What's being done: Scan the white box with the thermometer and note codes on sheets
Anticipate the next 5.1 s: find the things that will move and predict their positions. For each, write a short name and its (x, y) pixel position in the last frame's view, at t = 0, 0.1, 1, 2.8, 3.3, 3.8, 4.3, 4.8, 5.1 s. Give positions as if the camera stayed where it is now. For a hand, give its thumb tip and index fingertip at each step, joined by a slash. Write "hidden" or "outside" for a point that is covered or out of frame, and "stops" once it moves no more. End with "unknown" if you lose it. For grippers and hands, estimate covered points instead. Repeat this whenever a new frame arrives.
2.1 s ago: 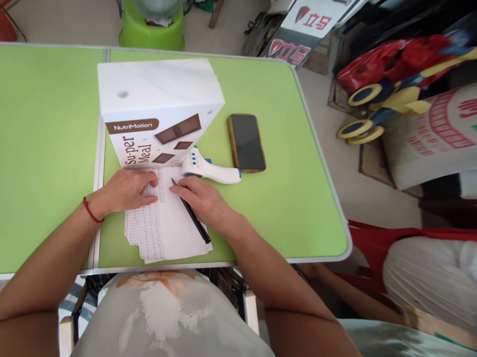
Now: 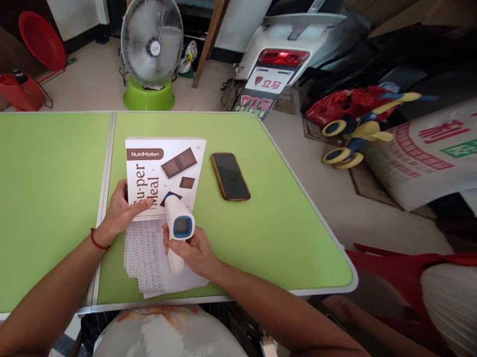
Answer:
white NutriMotion box: (164, 178) (164, 177) (160, 175) hidden (150, 157) stops
white and blue infrared thermometer: (178, 226) (179, 227) (179, 225) (198, 199) stops
black pen: hidden hidden hidden (186, 238) (188, 236) (210, 236) (202, 233) (195, 242) (195, 243)
right hand: (167, 240)/(169, 238) (167, 239)/(170, 240) (167, 238)/(172, 239) (191, 216)/(185, 208) (188, 224)/(176, 216) (179, 230)/(173, 225) (170, 233)/(171, 231) (168, 232)/(171, 237) (168, 234)/(171, 239)

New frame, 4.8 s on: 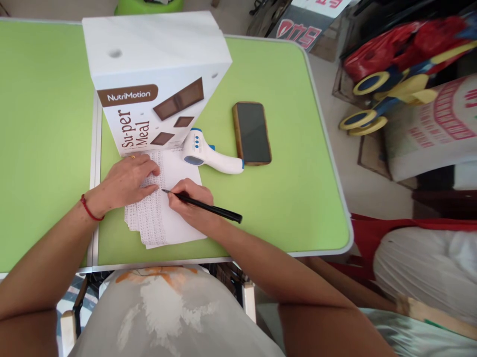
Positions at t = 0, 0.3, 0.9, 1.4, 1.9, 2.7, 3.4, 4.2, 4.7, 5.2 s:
white NutriMotion box: (154, 83) (154, 83) (154, 83) (154, 83) (154, 83) (154, 83) (154, 83) (154, 83) (151, 90) (155, 96)
white and blue infrared thermometer: (209, 156) (209, 156) (209, 156) (209, 156) (209, 156) (209, 156) (209, 156) (209, 156) (200, 152) (198, 166)
black pen: (203, 205) (202, 206) (202, 205) (203, 205) (204, 205) (205, 203) (208, 204) (186, 198) stops
left hand: (154, 184)/(154, 177) (154, 184)/(154, 177) (154, 184)/(154, 177) (154, 184)/(154, 176) (154, 184)/(154, 177) (154, 184)/(154, 176) (154, 184)/(154, 177) (155, 177)/(150, 176) (147, 146)/(111, 100) (141, 141)/(118, 117)
right hand: (171, 195)/(175, 200) (172, 197)/(175, 202) (172, 196)/(176, 200) (173, 195)/(179, 200) (174, 195)/(179, 200) (175, 193)/(181, 199) (177, 194)/(183, 201) (194, 178)/(176, 173) (207, 165)/(205, 143) unknown

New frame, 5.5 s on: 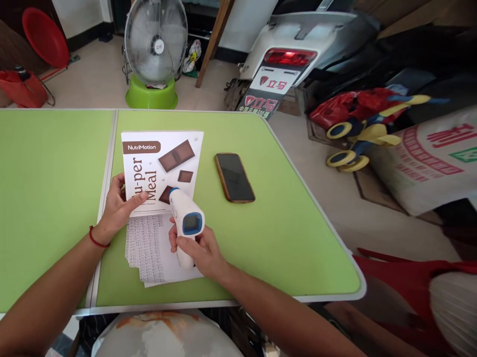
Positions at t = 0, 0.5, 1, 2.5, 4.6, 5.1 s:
white NutriMotion box: (161, 172) (161, 171) (162, 172) (163, 173) (152, 158) (159, 150)
white and blue infrared thermometer: (186, 222) (181, 222) (181, 222) (181, 221) (194, 201) (200, 204)
left hand: (147, 193)/(133, 176) (152, 197)/(137, 178) (154, 201)/(144, 180) (153, 199)/(145, 177) (147, 205)/(131, 172) (150, 214)/(127, 173)
right hand: (176, 236)/(175, 237) (168, 237)/(167, 235) (168, 236)/(171, 237) (169, 235)/(172, 238) (196, 214)/(190, 201) (182, 227)/(170, 215)

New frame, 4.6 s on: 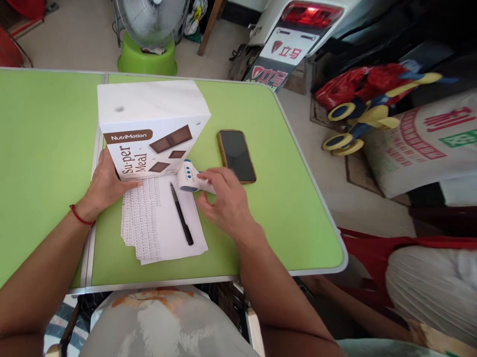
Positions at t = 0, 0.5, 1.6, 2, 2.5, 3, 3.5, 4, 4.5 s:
black pen: (182, 213) (181, 210) (199, 221) (199, 222) stops
left hand: (145, 184)/(127, 148) (148, 194)/(121, 149) (153, 197)/(125, 151) (154, 197)/(125, 151) (155, 196)/(125, 151) (153, 197)/(124, 152) (152, 196)/(125, 153) (151, 194)/(126, 156) (149, 191)/(124, 157)
right hand: (198, 193)/(192, 179) (185, 206)/(172, 193) (170, 212)/(175, 218) (171, 212)/(176, 218) (172, 212)/(177, 216) (172, 212)/(178, 217) stops

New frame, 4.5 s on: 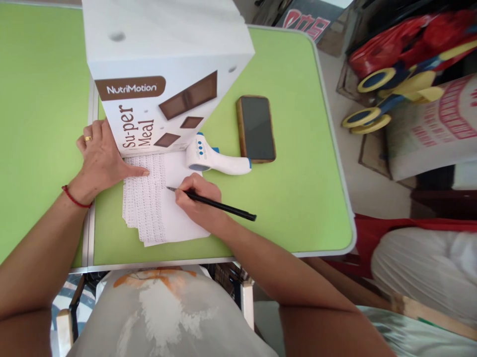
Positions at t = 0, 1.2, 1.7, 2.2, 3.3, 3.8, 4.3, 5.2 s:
white NutriMotion box: (162, 75) (162, 75) (158, 82) (161, 74) (173, 113) (172, 115) stops
white and blue infrared thermometer: (212, 159) (212, 159) (203, 155) (225, 189) (198, 180) stops
black pen: (212, 203) (190, 201) (207, 228) stops
left hand: (150, 169)/(120, 130) (146, 168)/(117, 124) (144, 143)/(124, 115) (145, 134)/(130, 117) (159, 152)/(139, 129) (158, 152)/(135, 130) (156, 152)/(135, 129) (157, 150)/(143, 126)
right hand: (180, 191)/(186, 198) (184, 185)/(168, 181) (207, 170)/(206, 142) (194, 212)/(189, 192) (181, 198)/(183, 197) (182, 198)/(183, 199) (182, 197)/(181, 196) (183, 199)/(182, 195)

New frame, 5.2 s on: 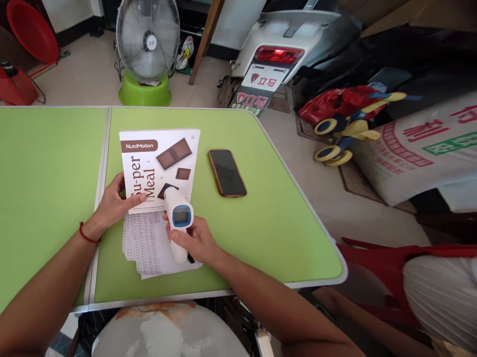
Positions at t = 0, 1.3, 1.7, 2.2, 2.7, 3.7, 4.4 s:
white NutriMotion box: (159, 172) (145, 153) (147, 150) (149, 148) (151, 154) stops
white and blue infrared thermometer: (177, 218) (193, 200) stops
black pen: (190, 258) (190, 258) (179, 231) (175, 233) (195, 233) (189, 231) (191, 230)
left hand: (149, 195)/(140, 178) (143, 207)/(119, 161) (140, 214)/(117, 170) (143, 199)/(126, 168) (147, 208)/(116, 166) (153, 214)/(116, 171) (153, 213)/(117, 171)
right hand: (168, 233)/(170, 229) (183, 217)/(183, 213) (175, 224)/(165, 216) (181, 229)/(168, 217) (172, 224)/(168, 220) (169, 223)/(170, 228) (170, 223)/(172, 227)

